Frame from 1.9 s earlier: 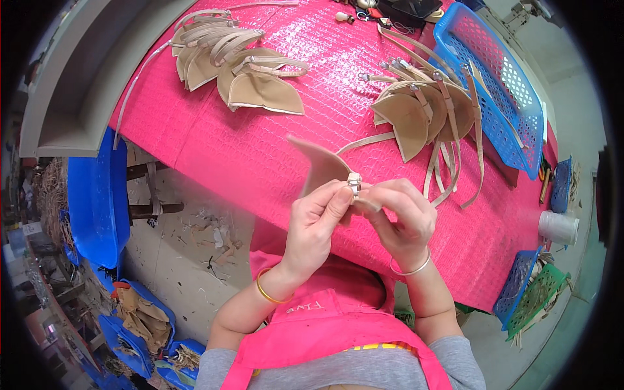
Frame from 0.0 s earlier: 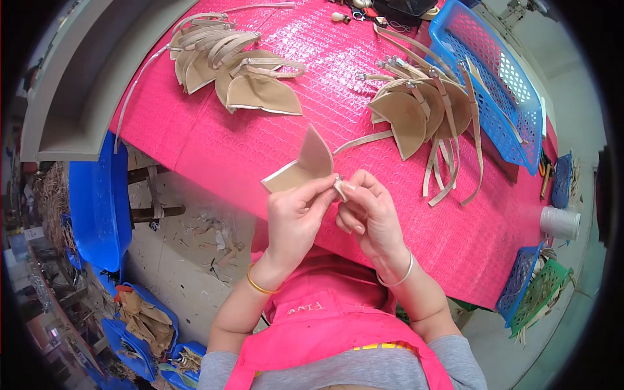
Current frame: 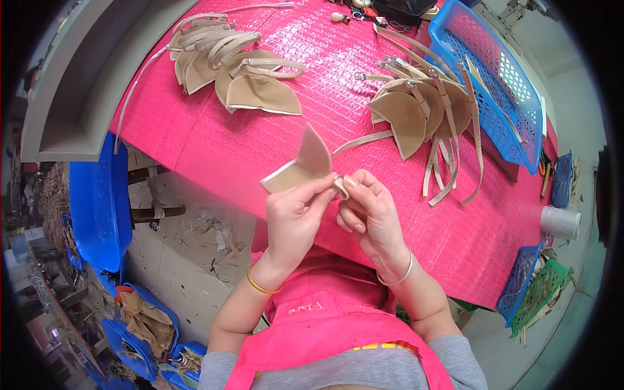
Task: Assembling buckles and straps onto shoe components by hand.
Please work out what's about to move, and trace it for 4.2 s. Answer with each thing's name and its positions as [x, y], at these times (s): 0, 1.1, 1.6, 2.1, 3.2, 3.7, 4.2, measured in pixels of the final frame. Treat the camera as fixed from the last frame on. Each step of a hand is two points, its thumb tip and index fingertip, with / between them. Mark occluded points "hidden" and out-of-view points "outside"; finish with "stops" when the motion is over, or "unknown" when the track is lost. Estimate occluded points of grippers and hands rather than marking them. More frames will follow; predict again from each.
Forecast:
beige heel piece with buckle strap: [305, 166] [243, 82] [252, 76] stops
beige heel piece with buckle strap: [402, 117] [402, 117] [412, 131] [300, 198] [308, 187] [311, 182] [320, 159]
left hand: [330, 189]/[332, 175] [239, 76]/[222, 71] [408, 102]/[413, 87] [295, 157]/[296, 151] [307, 147]/[308, 120] [302, 134]/[299, 104] [356, 176]/[363, 168]
right hand: [352, 179]/[353, 192] [439, 149]/[441, 140] [453, 128]/[463, 118] [383, 218]/[367, 215] [318, 153]/[313, 157] [333, 145]/[322, 148] [357, 155]/[353, 141]

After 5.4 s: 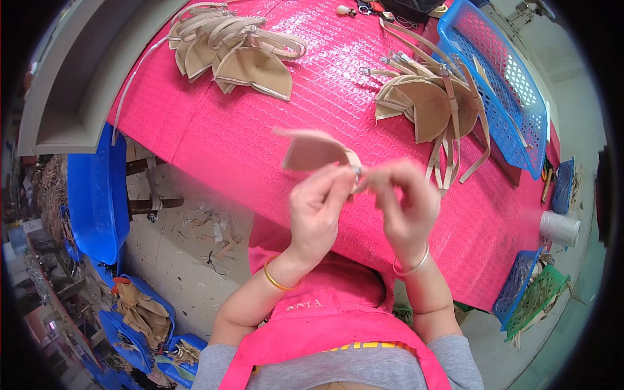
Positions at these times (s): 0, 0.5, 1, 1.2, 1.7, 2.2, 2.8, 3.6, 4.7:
beige heel piece with buckle strap: [312, 152] [297, 144] [291, 160] [288, 166] [291, 147] [234, 85] stops
beige heel piece with buckle strap: [423, 106] [423, 106] [423, 106] [423, 106] [423, 106] [426, 119] [337, 179] [339, 176] [327, 206]
left hand: [348, 179]/[358, 172] [333, 177]/[336, 158] [334, 184]/[335, 170] [336, 183]/[336, 178] [278, 116]/[280, 106] [310, 121]/[304, 79] [328, 186]/[328, 166] [327, 194]/[330, 187] [317, 170]/[323, 170]
right hand: [363, 188]/[364, 181] [360, 168]/[357, 172] [352, 173]/[361, 186] [340, 160]/[341, 167] [328, 126]/[320, 119] [447, 126]/[453, 120] [342, 199]/[342, 184] [346, 194]/[347, 178] [344, 185]/[340, 177]

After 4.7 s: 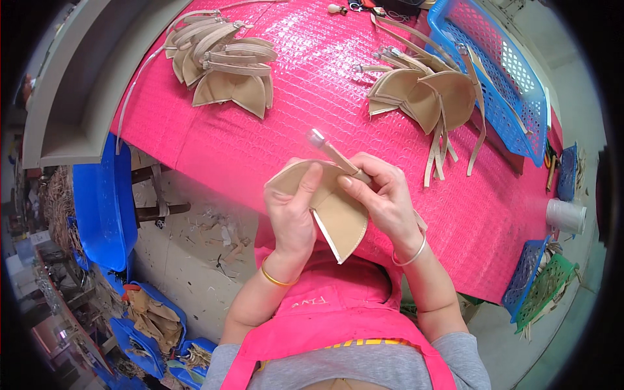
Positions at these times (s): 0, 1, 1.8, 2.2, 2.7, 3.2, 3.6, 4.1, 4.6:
beige heel piece with buckle strap: [327, 203] [313, 171] [320, 183] [319, 177] [339, 168] [356, 169] [339, 162] [333, 167] [333, 167]
left hand: [315, 168]/[322, 168] [310, 129]/[309, 107] [319, 151]/[328, 130] [323, 150]/[329, 131] [358, 171]/[365, 164] [383, 170]/[404, 176] [372, 168]/[388, 167] [367, 173]/[383, 166] [373, 190]/[377, 202]
right hand: [343, 182]/[339, 174] [385, 259]/[374, 241] [335, 152]/[328, 154] [339, 166]/[329, 166] [370, 183]/[367, 164] [395, 217]/[393, 208] [382, 223]/[382, 214] [374, 222]/[375, 211] [390, 182]/[392, 175]

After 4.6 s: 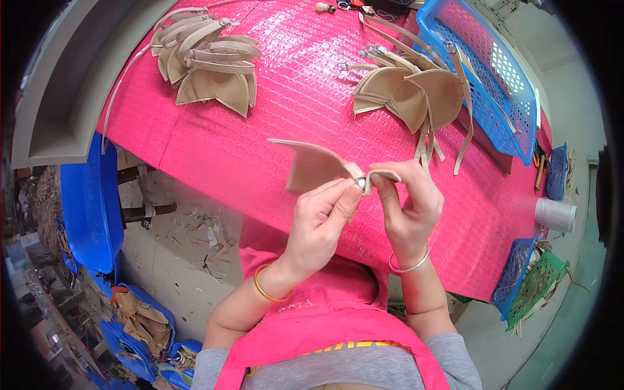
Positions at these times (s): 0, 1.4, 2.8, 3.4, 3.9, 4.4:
beige heel piece with buckle strap: [314, 166] [290, 166] [236, 57] stops
beige heel piece with buckle strap: [440, 95] [440, 95] [427, 150] [271, 187] [273, 192] [274, 194]
left hand: [357, 189]/[361, 201] [333, 183]/[336, 170] [362, 104]/[344, 43] [262, 134]/[269, 130] [269, 140]/[279, 134] [273, 154]/[281, 138]
right hand: [374, 181]/[376, 174] [346, 173]/[348, 174] [447, 139]/[452, 127] [378, 268]/[362, 255] [290, 156]/[291, 161] [289, 152]/[281, 149]

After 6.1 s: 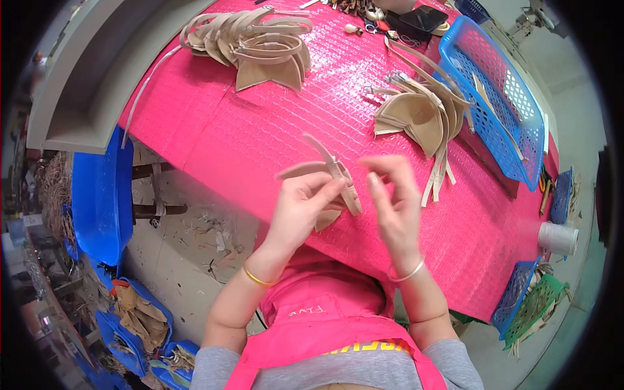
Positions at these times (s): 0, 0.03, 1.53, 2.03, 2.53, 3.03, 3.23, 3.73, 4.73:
beige heel piece with buckle strap: [317, 185] [316, 185] [320, 170] [311, 175] [318, 178] [260, 92] stops
beige heel piece with buckle strap: [414, 118] [414, 118] [414, 118] [414, 118] [414, 118] [414, 119] [411, 125] [336, 178] [312, 198]
left hand: [343, 190]/[350, 184] [343, 186]/[352, 179] [343, 194]/[349, 172] [346, 197]/[348, 187] [318, 176]/[316, 159] [247, 92]/[230, 81] [370, 108]/[373, 75] [312, 146]/[314, 144] [320, 175]/[327, 157]
right hand: [363, 179]/[361, 166] [373, 176]/[372, 162] [357, 197]/[360, 202] [367, 189]/[369, 200] [330, 152]/[323, 153] [434, 114]/[446, 107] [427, 136]/[435, 126] [433, 234]/[419, 222] [336, 178]/[329, 170]

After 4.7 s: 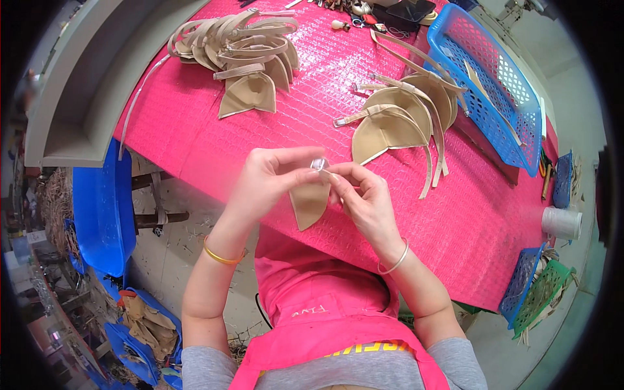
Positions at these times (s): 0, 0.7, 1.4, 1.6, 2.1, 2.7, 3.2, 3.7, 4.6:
beige heel piece with buckle strap: [309, 198] [300, 197] [300, 169] [293, 170] [298, 197] [292, 190] [300, 163] [306, 160] [290, 159]
left hand: [316, 174]/[322, 155] [316, 179]/[322, 162] [306, 181]/[310, 168] [301, 183]/[305, 167] [306, 159]/[312, 158] [318, 171]/[323, 158] [324, 163]/[322, 154] [331, 175]/[352, 166] [321, 175]/[341, 170]
right hand: [333, 176]/[325, 169] [334, 179]/[326, 178] [333, 175]/[323, 168] [328, 175]/[321, 166] [343, 177]/[340, 173] [328, 178]/[319, 179] [337, 167]/[328, 163] [353, 205]/[344, 191] [344, 242]/[331, 227]

